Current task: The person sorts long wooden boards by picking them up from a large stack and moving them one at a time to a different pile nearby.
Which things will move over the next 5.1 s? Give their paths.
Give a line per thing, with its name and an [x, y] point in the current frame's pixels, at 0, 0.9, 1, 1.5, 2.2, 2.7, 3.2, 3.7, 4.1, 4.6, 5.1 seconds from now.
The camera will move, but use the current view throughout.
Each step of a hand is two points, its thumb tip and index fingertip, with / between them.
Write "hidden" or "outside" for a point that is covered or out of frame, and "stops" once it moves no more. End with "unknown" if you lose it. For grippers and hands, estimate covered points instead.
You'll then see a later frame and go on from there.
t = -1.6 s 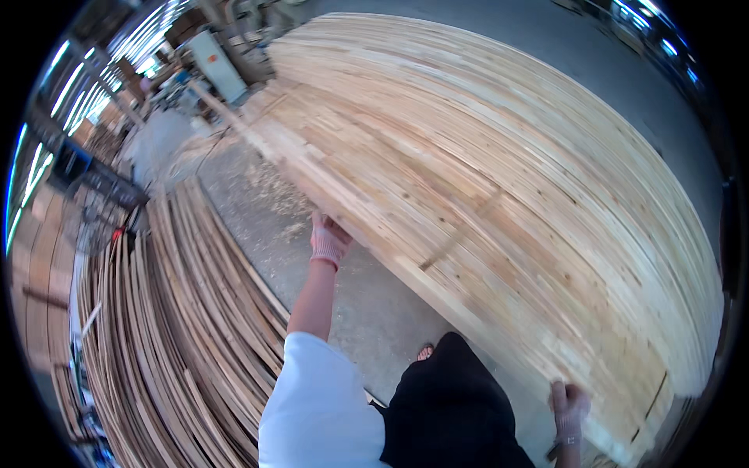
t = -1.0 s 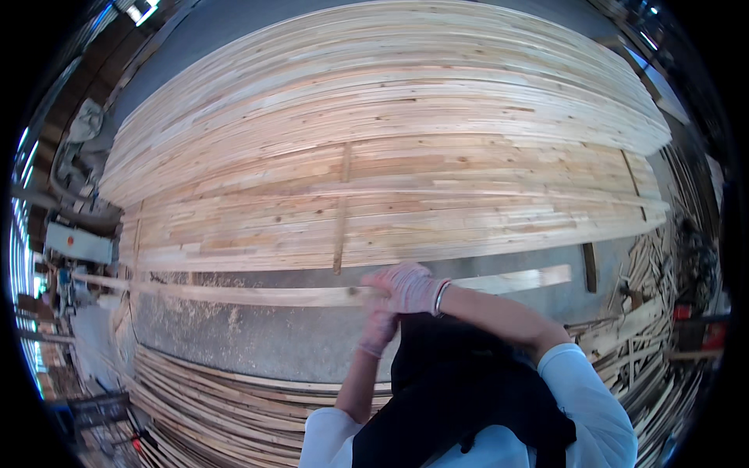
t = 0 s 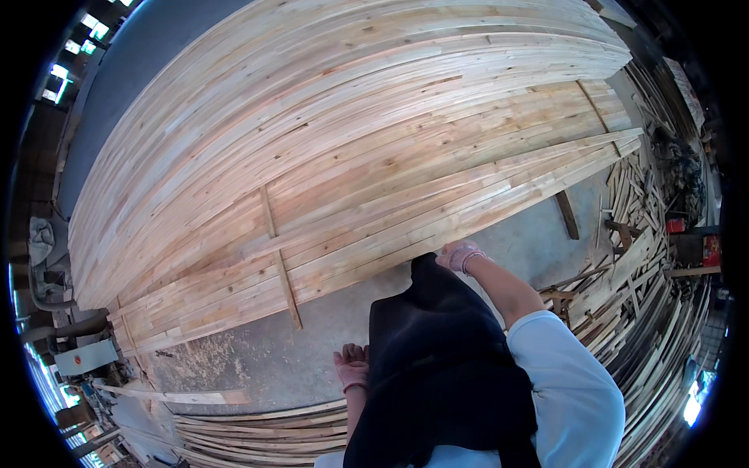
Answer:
long pale wooden board: [334, 222] [283, 252] [279, 256] [264, 319] [261, 353] [275, 367] [288, 361] [283, 373] [252, 368] [216, 358] [234, 368]
left hand: [331, 353]/[343, 354] [360, 350]/[371, 347] [357, 344]/[369, 340] [329, 325]/[345, 307] [315, 364]/[326, 361] [326, 372]/[339, 363] [405, 339]/[415, 324] [333, 384]/[342, 372] [226, 391]/[230, 384] [318, 354]/[324, 344] [288, 370]/[298, 371]
right hand: [439, 259]/[449, 258] [449, 188]/[449, 187] [454, 195]/[453, 193] [506, 300]/[510, 284] [550, 292]/[553, 288] [553, 287]/[552, 274] [465, 329]/[463, 306] [575, 239]/[581, 233] [530, 296]/[533, 285] [352, 361]/[374, 342] [411, 315]/[423, 299]

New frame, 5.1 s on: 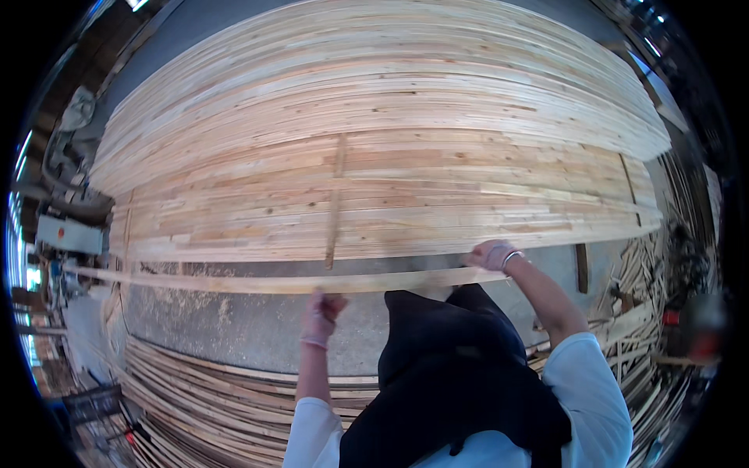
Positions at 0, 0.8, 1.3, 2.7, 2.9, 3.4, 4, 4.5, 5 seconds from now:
long pale wooden board: [240, 284] [198, 254] hidden hidden hidden hidden hidden hidden hidden
long pale wooden board: hidden [438, 182] [408, 173] [283, 264] [271, 273] [267, 297] [310, 306] [325, 320] [273, 322]
left hand: [316, 290]/[326, 295] [308, 292]/[320, 289] [378, 284]/[395, 279] [403, 274]/[400, 270] [396, 280]/[392, 276] [393, 289]/[388, 285] [389, 295]/[394, 293] [445, 297]/[450, 294] [280, 290]/[288, 283]
right hand: [464, 264]/[473, 258] [461, 238]/[464, 240] [501, 193]/[498, 192] [571, 305]/[576, 295] [575, 315]/[582, 307] [569, 302]/[575, 295] [547, 283]/[548, 274] [531, 269]/[527, 268] [621, 248]/[623, 250]

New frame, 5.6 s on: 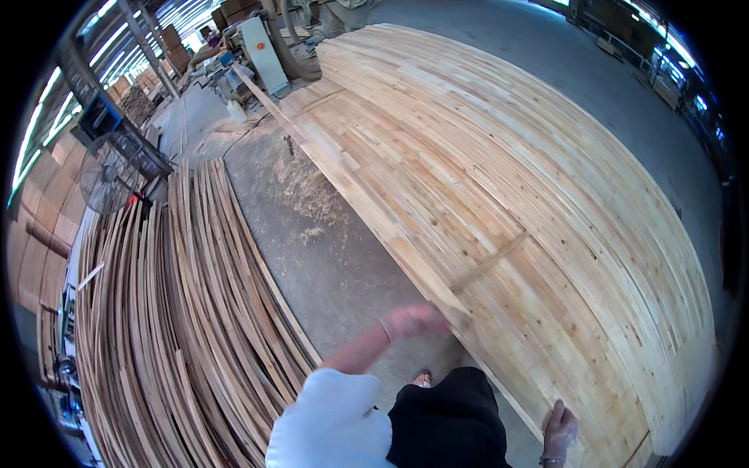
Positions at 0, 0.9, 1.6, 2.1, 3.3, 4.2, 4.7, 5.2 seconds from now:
long pale wooden board: [384, 232] [402, 259] [393, 159] [393, 159] hidden hidden hidden hidden
long pale wooden board: hidden hidden hidden [616, 237] [498, 246] [437, 306] [482, 344] [480, 357]
left hand: [443, 312]/[456, 306] [429, 327]/[435, 337] [435, 306]/[447, 312] [462, 341]/[478, 348] [509, 336]/[510, 342] [482, 364]/[484, 366] [500, 393]/[503, 397] [512, 418]/[512, 424]
right hand: [561, 406]/[554, 419] [500, 397]/[500, 395] [601, 339]/[594, 340] [647, 310]/[642, 310] outside/[539, 467] outside outside [540, 452]/[548, 444]

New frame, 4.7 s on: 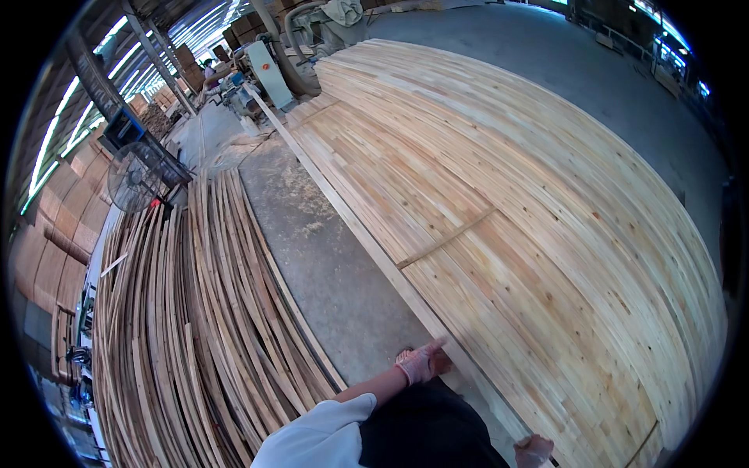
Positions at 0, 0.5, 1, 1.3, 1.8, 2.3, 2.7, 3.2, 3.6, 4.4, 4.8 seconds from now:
long pale wooden board: [377, 255] [371, 262] [336, 228] [328, 198] [330, 203] [334, 208] [328, 179] [330, 135] [330, 135] hidden hidden
bunch of long wooden boards: hidden hidden hidden hidden hidden hidden hidden [546, 205] [543, 206] [514, 246] [471, 263]
left hand: [442, 339]/[450, 346] [457, 366]/[461, 375] [343, 226]/[351, 229] [324, 194]/[339, 194] [411, 327]/[425, 334] [348, 238]/[358, 248] [396, 292]/[406, 305] [385, 251]/[401, 256] [473, 262]/[485, 272] [520, 211]/[519, 218] [484, 268]/[483, 270]
right hand: [517, 448]/[528, 449] [491, 407]/[503, 402] [533, 454]/[531, 458] [476, 383]/[492, 388] [386, 285]/[401, 279] [452, 358]/[456, 370] [414, 300]/[424, 301] [536, 312]/[545, 315] [597, 265]/[616, 254] [588, 298]/[596, 285] [550, 347]/[554, 337]

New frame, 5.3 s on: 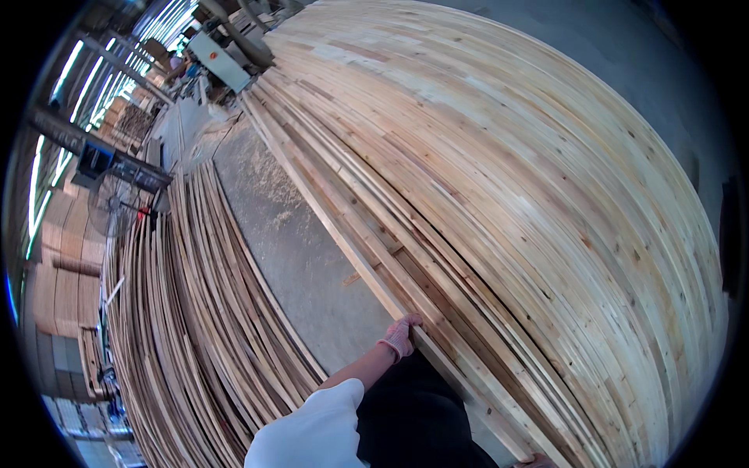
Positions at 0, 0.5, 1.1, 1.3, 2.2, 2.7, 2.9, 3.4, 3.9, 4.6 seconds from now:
long pale wooden board: [363, 267] [297, 278] [230, 274] [224, 282] [206, 274] [232, 327] [233, 344] [254, 273] [249, 220] [249, 220]
long pale wooden board: hidden hidden hidden hidden hidden hidden hidden hidden [402, 308] [347, 271]
left hand: [419, 319]/[420, 317] [373, 319]/[372, 315] [326, 331]/[334, 334] [351, 372]/[360, 376] [263, 232]/[273, 230] [351, 371]/[358, 363] [341, 370]/[353, 372] [277, 277]/[291, 280] [341, 368]/[350, 379] [343, 364]/[348, 372]
right hand: [513, 465]/[530, 457] [486, 461]/[498, 460] [362, 398]/[384, 385] [333, 371]/[351, 354] outside [317, 370]/[338, 373] [289, 351]/[308, 343] [403, 427]/[416, 423] [472, 407]/[488, 407] [473, 427]/[478, 427]

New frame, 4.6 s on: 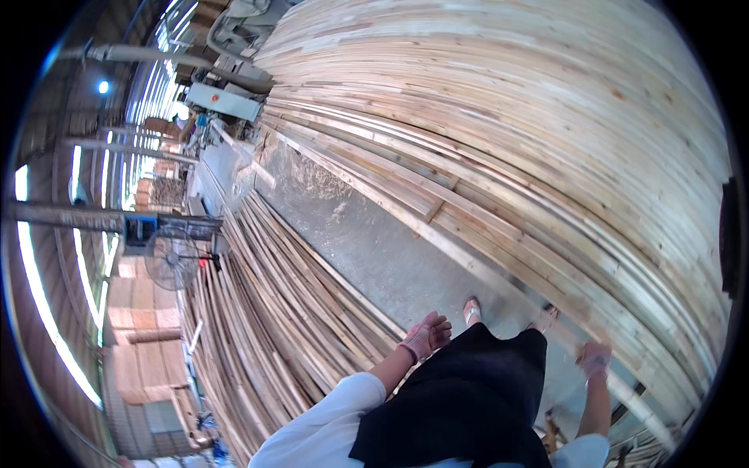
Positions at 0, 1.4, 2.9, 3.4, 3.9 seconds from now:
long pale wooden board: [415, 222] [366, 253] [348, 269] [303, 268] [314, 218]
left hand: [436, 312]/[443, 320] [446, 291]/[451, 293] [448, 339]/[456, 341] [398, 312]/[411, 305] [305, 216]/[316, 206]
right hand: [585, 353]/[590, 351] [582, 430]/[584, 429] [567, 381]/[578, 377] outside/[601, 467] [481, 353]/[493, 365]

